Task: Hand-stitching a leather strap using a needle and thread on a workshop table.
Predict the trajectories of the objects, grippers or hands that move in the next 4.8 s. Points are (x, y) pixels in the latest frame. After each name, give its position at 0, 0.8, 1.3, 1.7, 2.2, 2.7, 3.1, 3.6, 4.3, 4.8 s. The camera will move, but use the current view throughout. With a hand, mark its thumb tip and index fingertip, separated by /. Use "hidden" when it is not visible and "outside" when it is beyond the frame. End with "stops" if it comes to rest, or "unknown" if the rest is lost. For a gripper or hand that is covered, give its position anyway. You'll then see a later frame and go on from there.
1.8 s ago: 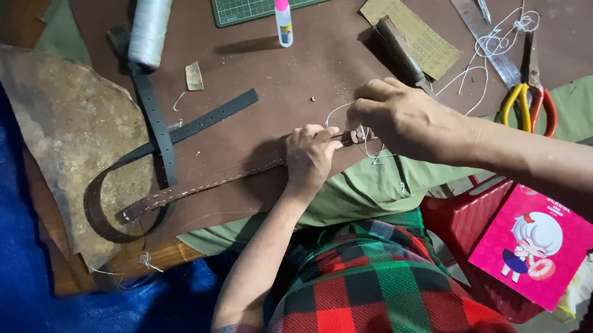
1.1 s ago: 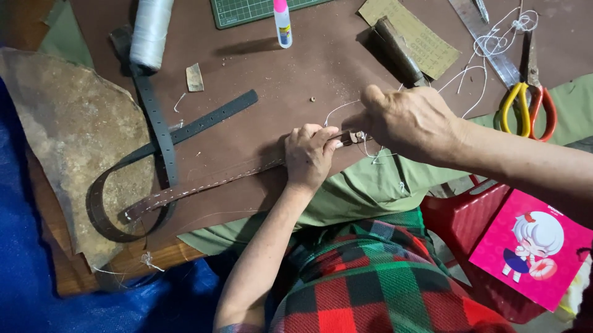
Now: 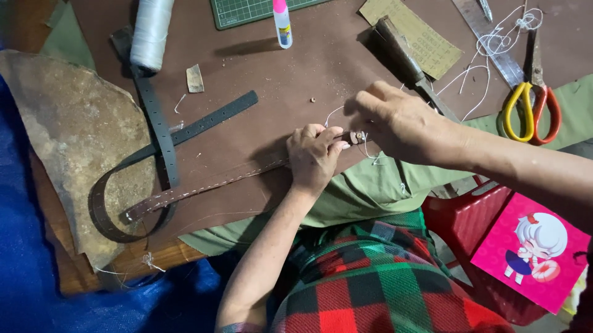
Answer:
wooden-handled awl: (358, 122) (359, 120) (360, 123) (359, 126) (357, 126) (377, 120) (367, 143) (377, 116) (364, 143) (380, 135)
left hand: (343, 146)/(338, 135) (344, 143)/(341, 133) (340, 145)/(340, 134) (343, 143)/(341, 133) (345, 142)/(339, 135) (345, 142)/(341, 136) (345, 140)/(338, 134) (345, 141)/(336, 140) (336, 135)/(336, 133) (336, 138)/(336, 135)
right hand: (354, 129)/(353, 120) (356, 119)/(374, 105) (346, 134)/(354, 129) (359, 133)/(363, 127) (353, 130)/(353, 122) (362, 130)/(364, 121) (347, 157)/(347, 141) (358, 130)/(359, 114) (359, 161)/(355, 157) (381, 145)/(394, 131)

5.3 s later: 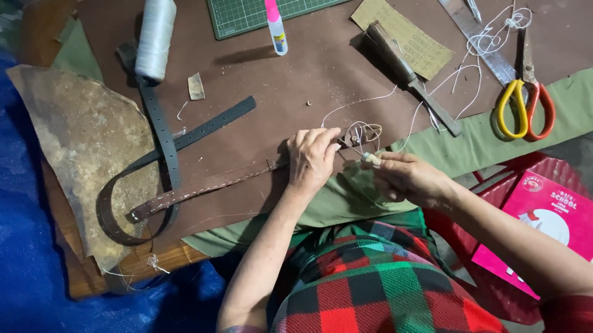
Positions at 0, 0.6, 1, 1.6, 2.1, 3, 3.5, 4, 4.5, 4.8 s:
wooden-handled awl: (372, 161) (364, 167) (367, 171) (367, 167) (365, 171) (367, 171) stops
right hand: (372, 160)/(365, 170) (365, 181)/(364, 155) (368, 172)/(358, 172) (375, 167)/(363, 167) (359, 181)/(361, 157) (373, 167)/(362, 167) (370, 172)/(361, 172) (366, 185)/(367, 165) (370, 176)/(366, 163) (369, 172)/(362, 167)

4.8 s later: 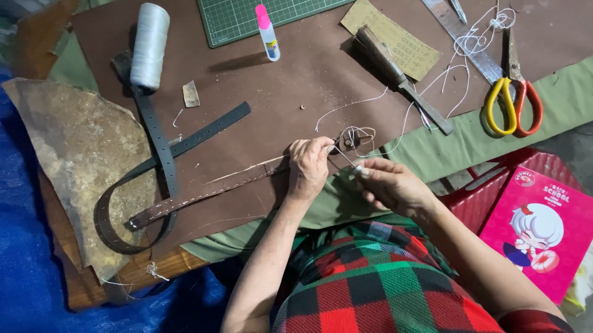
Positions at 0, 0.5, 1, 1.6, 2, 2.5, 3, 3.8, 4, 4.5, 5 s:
wooden-handled awl: (363, 173) (364, 178) (364, 177) (359, 175) (355, 171) (356, 171) (356, 170) (354, 167) (354, 165) (341, 145) (336, 138)
left hand: (331, 145)/(331, 144) (328, 142)/(328, 141) (324, 140)/(327, 133) (321, 153)/(319, 143) (321, 152)/(320, 143) (323, 151)/(322, 142) (324, 151)/(322, 141) (325, 150)/(322, 139) (325, 150)/(321, 140) (332, 153)/(324, 138) (345, 143)/(325, 120)
right hand: (363, 172)/(356, 167) (360, 179)/(358, 174) (361, 178)/(355, 172) (354, 178)/(350, 167) (350, 173)/(345, 163) (350, 172)/(347, 163) (349, 171)/(347, 164) (346, 166)/(342, 162) (349, 165)/(344, 158) (346, 151)/(347, 151) (327, 135)/(330, 137)

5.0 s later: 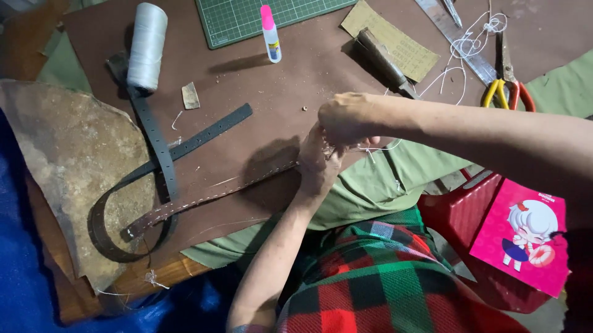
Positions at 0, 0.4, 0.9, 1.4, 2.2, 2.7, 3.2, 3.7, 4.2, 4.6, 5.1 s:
wooden-handled awl: (342, 138) (338, 133) (333, 126) (333, 128) (333, 133) (328, 130) (346, 140) (366, 150) (362, 162) (367, 168) (366, 162)
wooden-handled chisel: (403, 83) (403, 83) (401, 81) (396, 66) (405, 123) (409, 72) (412, 92) stops
left hand: (349, 143)/(330, 121) (344, 140)/(330, 130) (335, 137)/(330, 124) (341, 138)/(331, 123) (337, 141)/(332, 136) (336, 139)/(335, 135) (351, 145)/(349, 141) (330, 153)/(327, 136) (330, 155)/(324, 137) (327, 157)/(324, 140) (329, 146)/(326, 141)
right hand: (334, 135)/(335, 137) (304, 113)/(303, 101) (365, 35)/(367, 34) (373, 63)/(385, 46) (364, 144)/(358, 99) (380, 74)/(395, 39) (351, 151)/(334, 135) (384, 163)/(373, 162) (365, 179)/(370, 164) (366, 170)/(367, 187) (371, 182)/(370, 157)

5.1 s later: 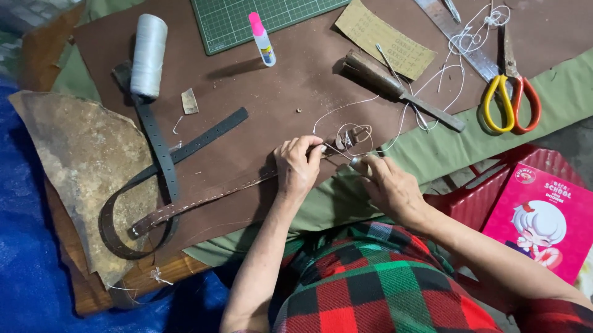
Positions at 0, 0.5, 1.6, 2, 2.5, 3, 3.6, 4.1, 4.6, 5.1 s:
right hand: (364, 184)/(363, 159) (362, 170)/(359, 180) (355, 177)/(352, 161) (346, 170)/(347, 157) (365, 157)/(367, 168) (354, 174)/(351, 164) (359, 176)/(362, 184) (354, 164)/(353, 175) (357, 175)/(354, 162) (347, 187)/(361, 169)

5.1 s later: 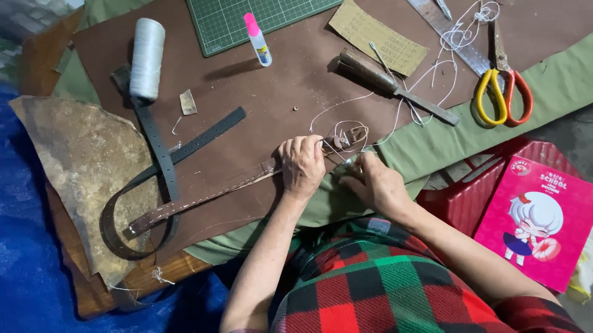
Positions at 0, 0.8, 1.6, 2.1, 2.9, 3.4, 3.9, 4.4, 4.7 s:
wooden-handled awl: (353, 165) (351, 170) (350, 163) (354, 168) (353, 171) (353, 173) (361, 180) (359, 176) (420, 151)
left hand: (319, 143)/(318, 139) (319, 142)/(318, 139) (318, 143)/(317, 139) (317, 143)/(318, 140) (319, 144)/(319, 143) (318, 145)/(319, 143) (324, 150)/(322, 146) (325, 151)/(321, 148) (300, 145)/(296, 142)
right hand: (345, 182)/(359, 164) (339, 180)/(347, 172) (347, 175)/(355, 172) (349, 180)/(352, 166) (354, 164)/(359, 173) (349, 180)/(353, 173) (359, 166)/(345, 178) (350, 183)/(354, 173) (409, 161)/(423, 155)

